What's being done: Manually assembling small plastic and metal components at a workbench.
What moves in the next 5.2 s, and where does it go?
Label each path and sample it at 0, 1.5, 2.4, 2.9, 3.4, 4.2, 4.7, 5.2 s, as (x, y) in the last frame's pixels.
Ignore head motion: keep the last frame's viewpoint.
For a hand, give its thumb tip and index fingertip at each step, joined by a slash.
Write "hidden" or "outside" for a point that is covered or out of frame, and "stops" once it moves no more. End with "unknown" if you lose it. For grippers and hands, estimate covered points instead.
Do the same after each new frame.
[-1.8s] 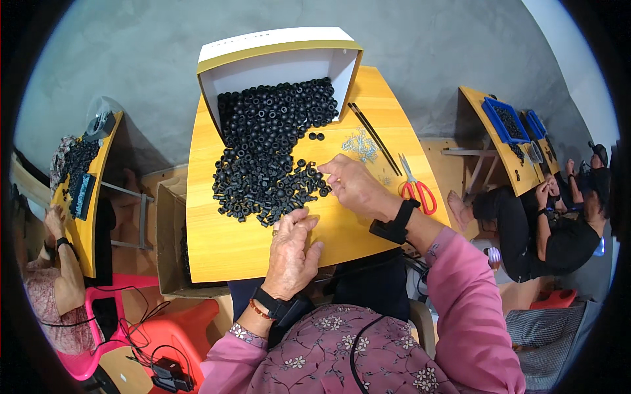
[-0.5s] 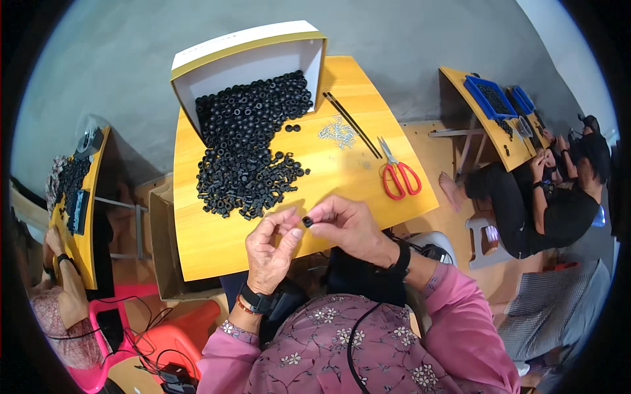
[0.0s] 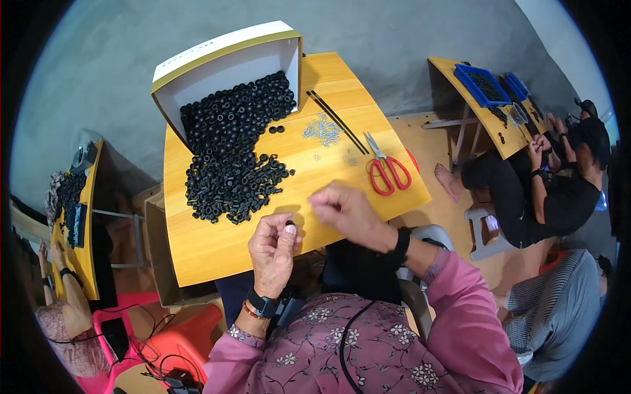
black plastic cap: (290, 225) (299, 234) (296, 229) stops
small black plastic insert: (292, 172) (292, 172) (292, 172) (292, 172) (292, 172) (292, 172) (292, 172) (300, 210)
left hand: (292, 225)/(293, 221) (302, 239)/(301, 228) (300, 235)/(294, 223) stops
right hand: (318, 208)/(314, 201) (330, 163)/(328, 156) (307, 208)/(308, 205) (305, 232)/(301, 226) (310, 233)/(302, 227) (310, 234)/(298, 228) (304, 177)/(302, 166) (305, 213)/(308, 207)

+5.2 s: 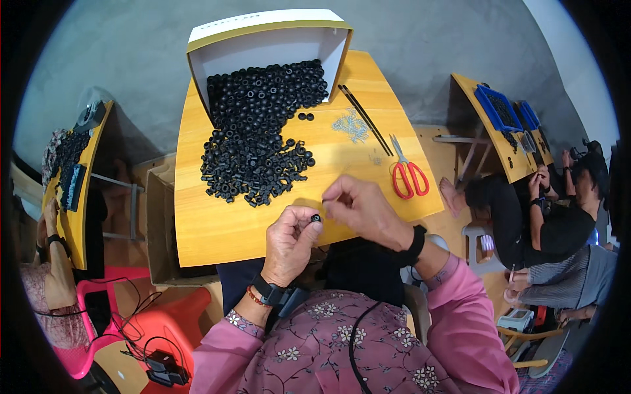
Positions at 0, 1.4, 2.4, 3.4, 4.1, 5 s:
small black plastic insert: (324, 201) (326, 212) (319, 216) (318, 218) hidden hidden
right hand: (329, 204)/(331, 199) (332, 216)/(325, 206) (325, 223)/(320, 212) (327, 222)/(321, 212) (329, 219)/(317, 216) (323, 226)/(313, 210)

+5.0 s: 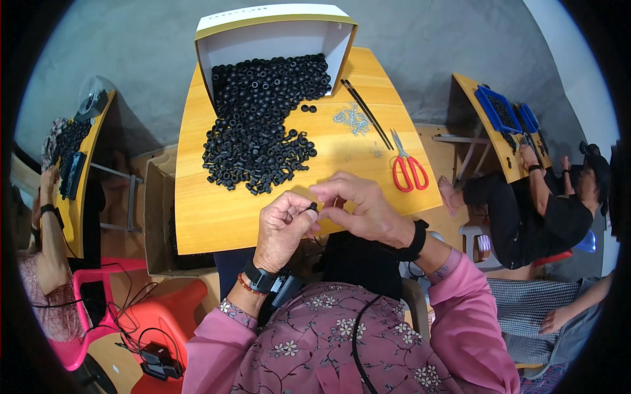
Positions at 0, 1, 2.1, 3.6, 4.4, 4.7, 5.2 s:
left hand: (311, 212)/(311, 208) (311, 212)/(315, 205) (304, 209)/(298, 204) (320, 210)/(319, 204) (312, 207)/(311, 199) stops
right hand: (324, 215)/(314, 198) (319, 218)/(317, 194) (332, 208)/(333, 194) (358, 191)/(359, 183) (332, 203)/(331, 199) (328, 208)/(324, 202) (330, 207)/(324, 198)

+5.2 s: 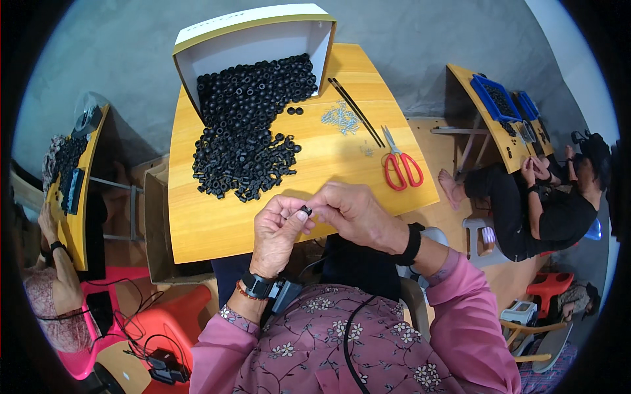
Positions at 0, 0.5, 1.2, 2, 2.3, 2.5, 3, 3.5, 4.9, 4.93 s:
small black plastic insert: (292, 172) (292, 172) (292, 172) (318, 193) (323, 196) (319, 196) (308, 202) (306, 203) hidden hidden
right hand: (317, 212)/(310, 203) (323, 212)/(315, 200) (316, 185)/(311, 178) (321, 195)/(319, 191) (327, 197)/(319, 189) (326, 198)/(318, 191) (314, 204)/(308, 197) (313, 206)/(307, 200) (308, 224)/(315, 211) (308, 224)/(314, 212)

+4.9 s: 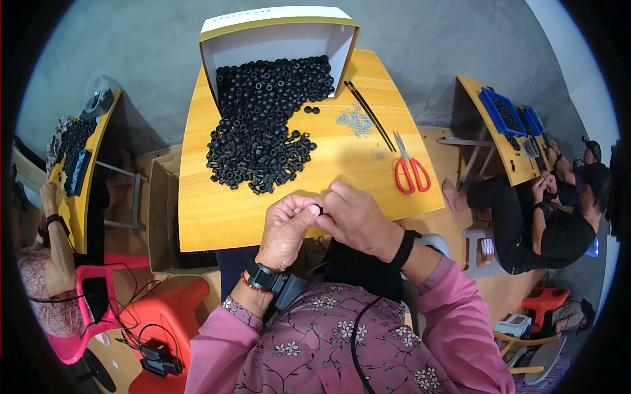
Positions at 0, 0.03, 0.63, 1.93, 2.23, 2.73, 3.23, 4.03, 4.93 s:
right hand: (320, 220)/(328, 207) (320, 220)/(328, 207) (323, 222)/(326, 209) (317, 219)/(317, 205) (316, 217)/(314, 203) (315, 217)/(313, 203) (318, 221)/(309, 199) (320, 220)/(330, 207) (321, 227)/(320, 209)

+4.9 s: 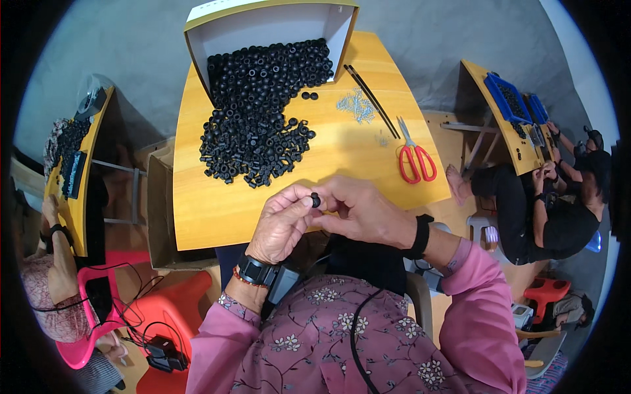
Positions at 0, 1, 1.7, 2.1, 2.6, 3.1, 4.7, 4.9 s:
black plastic cap: (311, 134) (314, 135) (336, 195) (321, 188) (316, 191) (317, 191) (317, 196) (318, 197)
left hand: (310, 199)/(316, 199) (137, 196)/(132, 202) (330, 209)/(330, 188) (316, 195)/(317, 186) (316, 197)/(319, 186) (318, 197)/(320, 186) (318, 200)/(313, 194) (319, 201)/(314, 195)
right hand: (322, 221)/(321, 202) (320, 136)/(320, 128) (342, 194)/(330, 200) (333, 199)/(328, 212) (389, 132)/(386, 130) (365, 138)/(364, 139) (313, 148)/(317, 144) (310, 148)/(314, 144)

